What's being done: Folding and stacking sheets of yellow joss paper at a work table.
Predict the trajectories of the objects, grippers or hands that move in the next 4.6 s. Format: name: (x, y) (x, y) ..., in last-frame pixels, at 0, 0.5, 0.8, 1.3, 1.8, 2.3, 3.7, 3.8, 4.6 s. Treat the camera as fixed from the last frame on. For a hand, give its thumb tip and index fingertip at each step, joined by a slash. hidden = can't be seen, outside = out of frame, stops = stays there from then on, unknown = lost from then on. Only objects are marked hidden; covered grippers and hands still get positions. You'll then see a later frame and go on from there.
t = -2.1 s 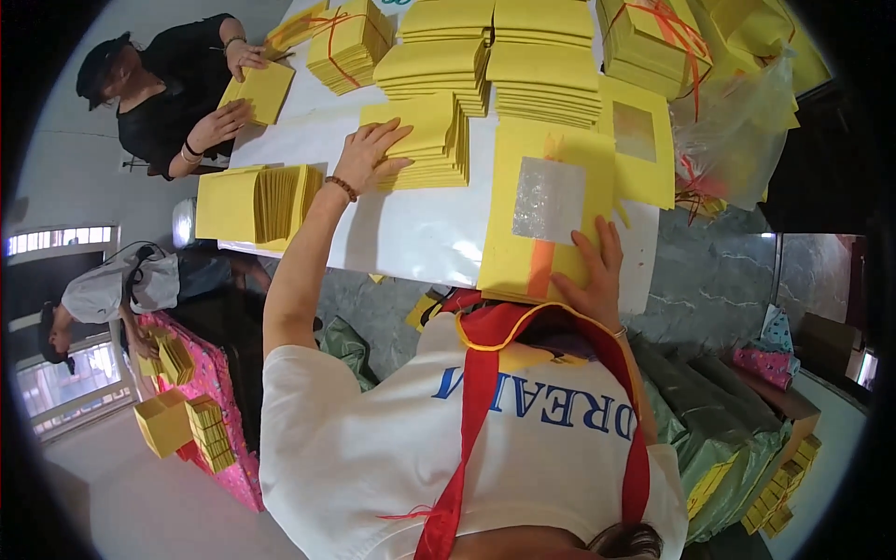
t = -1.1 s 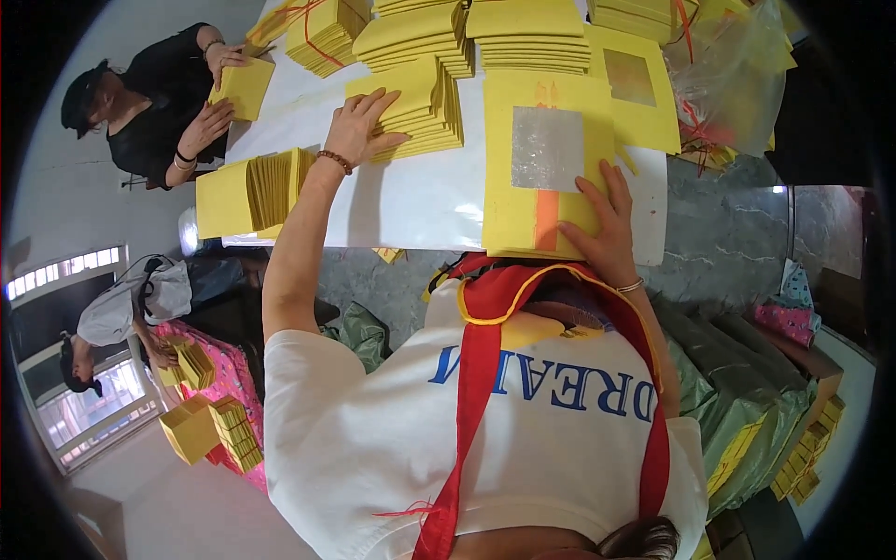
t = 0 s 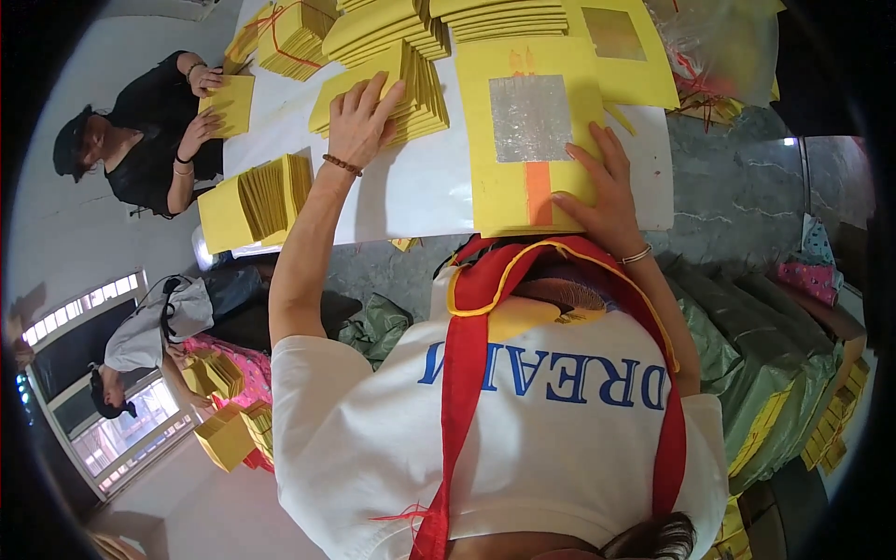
stack of folded yellow joss paper: (384, 95) (387, 98) (389, 95) (380, 95) (382, 100) (389, 101) (355, 134) (351, 134) outside
left hand: (388, 120)/(399, 81) (381, 120)/(388, 78) (384, 122)/(386, 75) (342, 80)/(333, 59) (348, 97)/(355, 106) (349, 102)/(370, 102) (377, 173)/(357, 140) (365, 168)/(346, 138) outside
right hand: (558, 197)/(569, 149) (557, 197)/(568, 149) (557, 196)/(568, 148) (553, 157)/(551, 101) (394, 67)/(399, 77) (423, 88)/(426, 73) (388, 132)/(388, 85) (384, 127)/(386, 84) outside

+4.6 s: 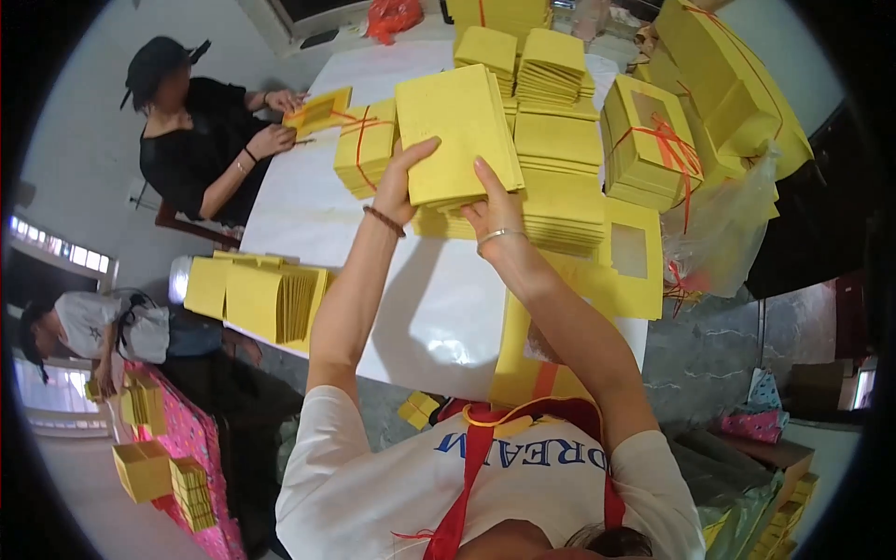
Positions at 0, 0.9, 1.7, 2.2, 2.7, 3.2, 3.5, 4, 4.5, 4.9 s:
stack of folded yellow joss paper: (456, 140) (473, 113) (485, 167) (485, 167) (485, 167) (485, 167) hidden hidden hidden hidden
left hand: (431, 142)/(431, 130) (458, 101)/(465, 106) (458, 184)/(445, 160) (485, 309)/(501, 292) (481, 261)/(492, 244) (492, 236)/(515, 228) (472, 272)/(487, 255) (494, 298)/(516, 278) (484, 353)/(487, 320) (511, 381)/(499, 334)
right hand: (475, 161)/(481, 161) (514, 230)/(510, 217) (642, 326)/(631, 312) (602, 321)/(582, 304) (633, 277)/(608, 264) (618, 245)/(587, 243) (634, 282)/(614, 265) (611, 326)/(595, 306) (623, 360)/(613, 330) (626, 369)/(611, 338)

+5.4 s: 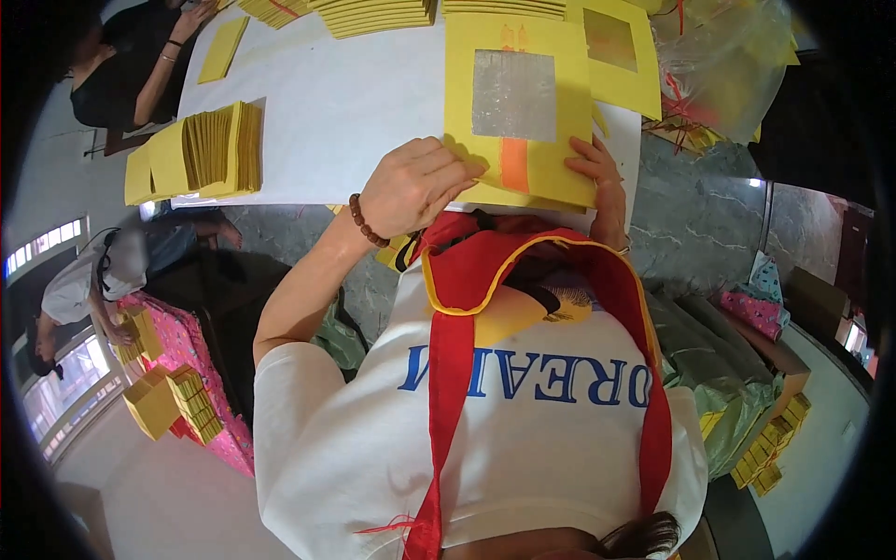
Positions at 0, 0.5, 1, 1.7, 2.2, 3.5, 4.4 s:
left hand: (465, 189)/(471, 172) (464, 161)/(461, 156) (459, 156)/(461, 150) (442, 148)/(473, 119) (456, 138)/(458, 132) (538, 164)/(558, 115) (523, 175)/(541, 128)
right hand: (598, 181)/(567, 159) (572, 202)/(567, 162) (584, 197)/(576, 155) (573, 167)/(584, 141) (566, 160)/(565, 141) (558, 140)/(570, 111) (554, 200)/(553, 156)

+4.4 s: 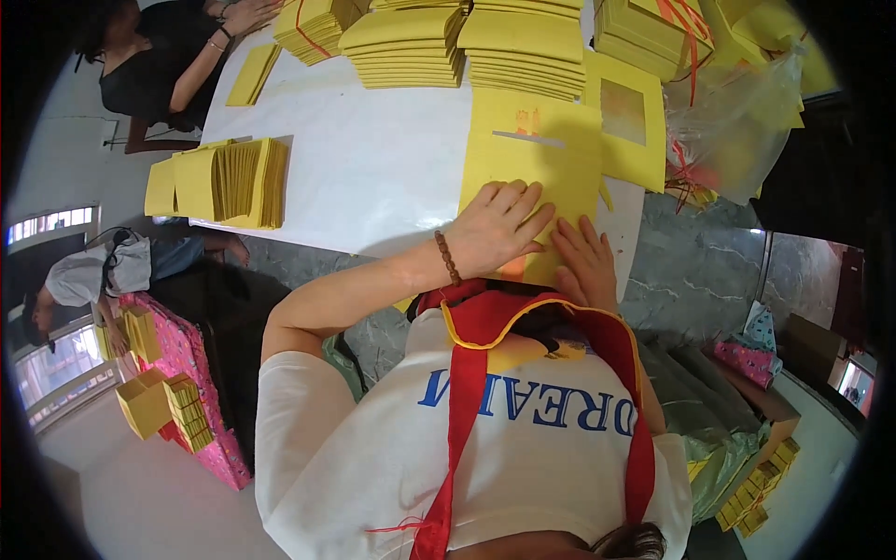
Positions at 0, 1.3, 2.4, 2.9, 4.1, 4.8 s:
thin bunch of yellow joss paper sheets: (525, 190) (395, 141) (393, 148) stops
thin bunch of yellow joss paper sheets: hidden hidden (526, 182) (525, 180) (530, 211) (530, 191)
left hand: (531, 247)/(552, 206) (407, 169)/(406, 138) (488, 238)/(487, 233) (485, 235)/(485, 230) (474, 238)/(477, 218) (484, 184)/(460, 193)
right hand: (557, 270)/(559, 230) (567, 243)/(569, 225) (587, 263)/(575, 210) (566, 260)/(572, 217) (560, 269)/(564, 249) (566, 216)/(579, 186)

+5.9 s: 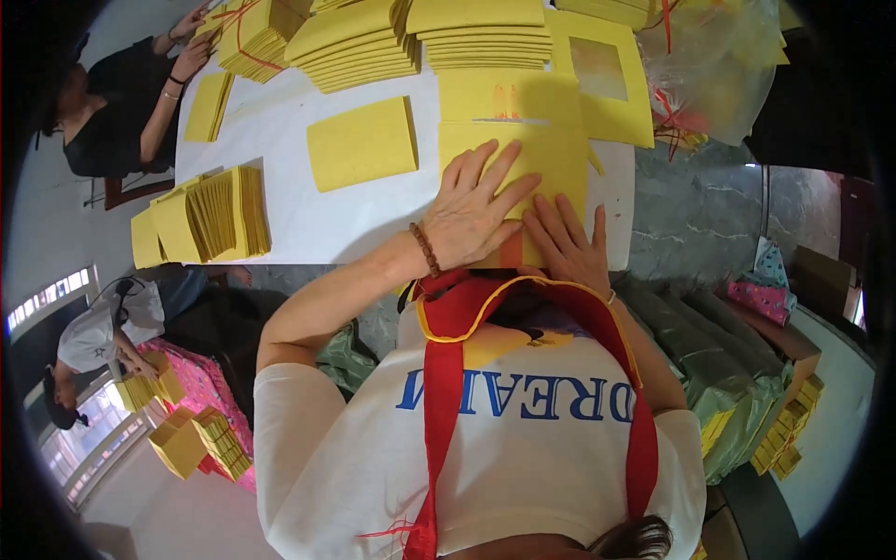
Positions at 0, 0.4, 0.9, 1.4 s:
thin bunch of yellow joss paper sheets: (514, 174) (514, 169) (357, 144) (364, 140)
left hand: (514, 225)/(533, 177) (508, 212)/(533, 172) (351, 165)/(364, 135) (365, 175)/(373, 140)
right hand: (518, 267)/(527, 215) (615, 220)/(613, 188) (571, 226)/(568, 206) (569, 227)/(566, 208)

